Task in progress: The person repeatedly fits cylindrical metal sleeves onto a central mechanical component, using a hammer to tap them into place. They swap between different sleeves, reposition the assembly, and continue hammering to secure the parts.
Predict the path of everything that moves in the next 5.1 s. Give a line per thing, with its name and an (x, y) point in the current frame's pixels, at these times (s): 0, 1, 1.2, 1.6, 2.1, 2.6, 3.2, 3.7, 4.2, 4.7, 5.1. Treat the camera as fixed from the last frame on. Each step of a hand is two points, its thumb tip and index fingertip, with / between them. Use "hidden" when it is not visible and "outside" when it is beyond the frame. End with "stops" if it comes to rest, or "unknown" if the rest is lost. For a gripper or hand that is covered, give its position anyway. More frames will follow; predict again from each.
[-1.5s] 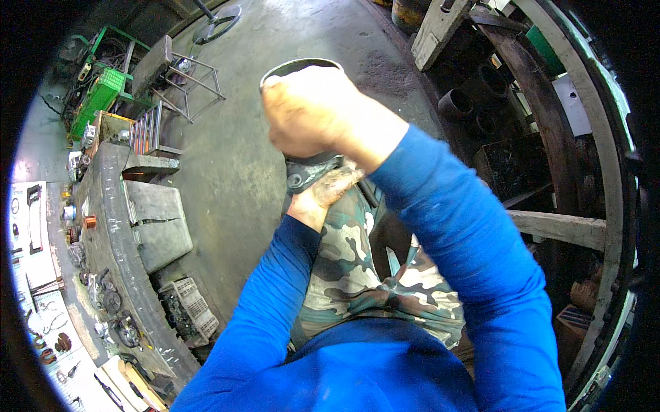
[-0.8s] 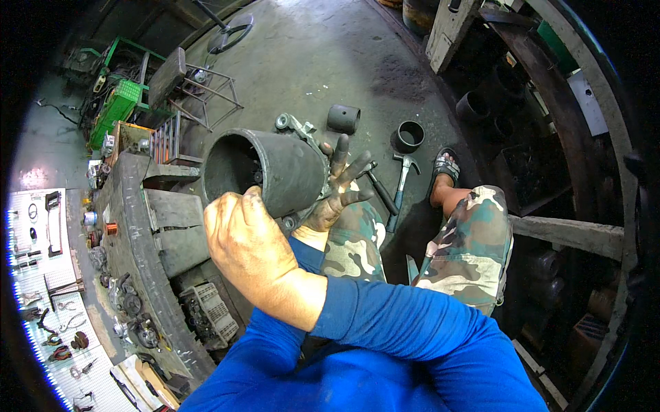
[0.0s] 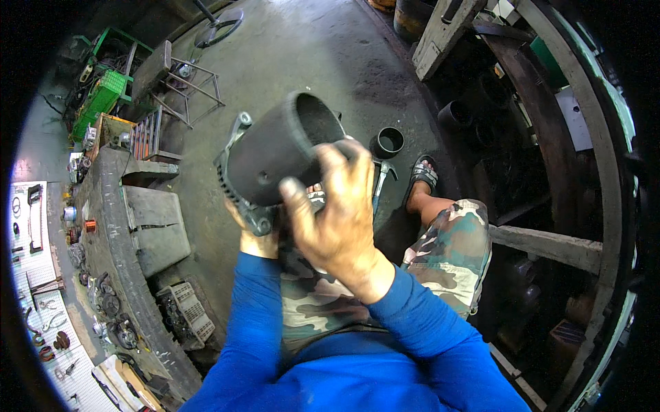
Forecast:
large dark metal sleeve: (286, 147) (320, 164) (323, 160) hidden hidden hidden hidden hidden hidden hidden hidden
gray vented alternator housing: (235, 175) (306, 152) stops
ball-peen hammer: (376, 168) (376, 168) (376, 168) (376, 168) (376, 168) (376, 168) (376, 168) (334, 142) (335, 143) (360, 323) (336, 340)
claw hammer with blue-black grip: (379, 187) (379, 187) (379, 187) (379, 187) (379, 187) (379, 187) (379, 187) (382, 197) (393, 209) (594, 210) hidden
left hand: (233, 173)/(261, 144) (301, 158)/(286, 165) (309, 155)/(290, 158) (321, 164)/(292, 163) (320, 172)/(290, 176) (328, 162)/(328, 165) (347, 193)/(341, 202) (352, 191)/(342, 204) (351, 189)/(352, 197) (335, 179)/(330, 185) (335, 185)/(331, 192)
right hand: (286, 186)/(317, 147) (326, 162)/(310, 170) (328, 163)/(313, 169) (330, 157)/(332, 170) (352, 161)/(364, 169) (436, 156)/(440, 144) (419, 158)/(431, 152) (371, 196)/(387, 204) (386, 196)/(387, 200) (601, 191)/(594, 194) unknown

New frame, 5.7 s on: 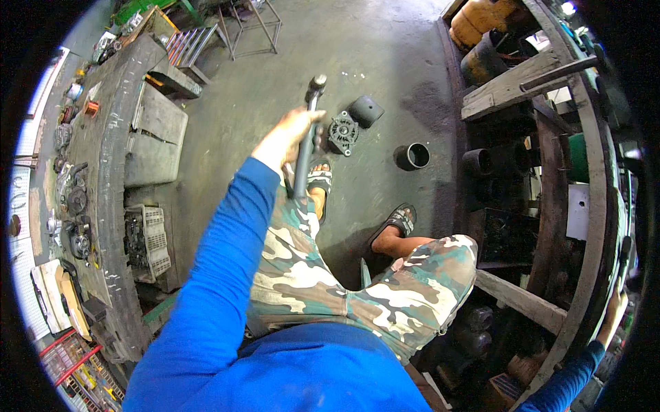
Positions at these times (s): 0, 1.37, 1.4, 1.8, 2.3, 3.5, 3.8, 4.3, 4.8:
ball-peen hammer: (307, 136) (338, 132) (339, 132) (338, 131) (342, 131) (334, 131) stops
heavy short-handled sledgehammer: (622, 272) (378, 127) (375, 125) (359, 121) (357, 116) (344, 113) (338, 83) (360, 110) (338, 105)
left hand: (326, 110)/(320, 118) (331, 142)/(325, 146) (330, 143)/(325, 146) (330, 143)/(327, 146) (333, 143)/(332, 145) (328, 146)/(324, 146) stops
right hand: (619, 279)/(617, 292) (376, 144)/(379, 135) (374, 141)/(376, 132) (364, 137)/(366, 128) (363, 139)/(367, 132) (359, 140)/(362, 136) (360, 124)/(360, 113) (383, 143)/(384, 136) (354, 137)/(363, 131)

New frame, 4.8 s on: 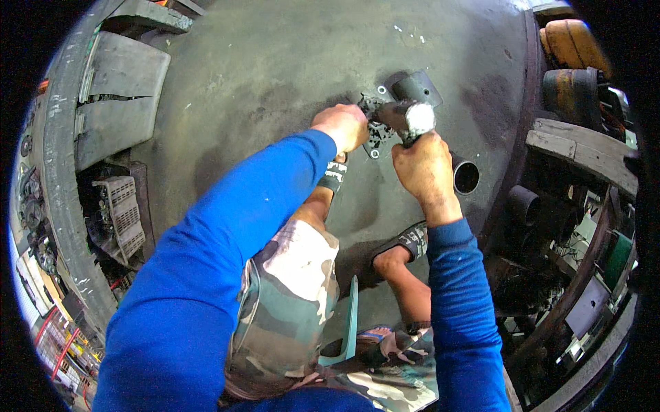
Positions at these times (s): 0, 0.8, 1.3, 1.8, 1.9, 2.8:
ball-peen hammer: (369, 117) (367, 114) (304, 117) (298, 148) (297, 152) hidden
heavy short-handled sledgehammer: (409, 135) (439, 151) (420, 189) (416, 190) (430, 184) (430, 184)
left hand: (354, 135)/(349, 137) (355, 127)/(346, 125) (305, 124)/(291, 124) (313, 124)/(298, 110) (343, 101)/(328, 97) (386, 99)/(362, 93)
right hand: (400, 149)/(414, 138) (429, 164)/(436, 156) (405, 198)/(418, 190) (391, 168)/(399, 170) (388, 150)/(385, 160) (361, 144)/(358, 153)

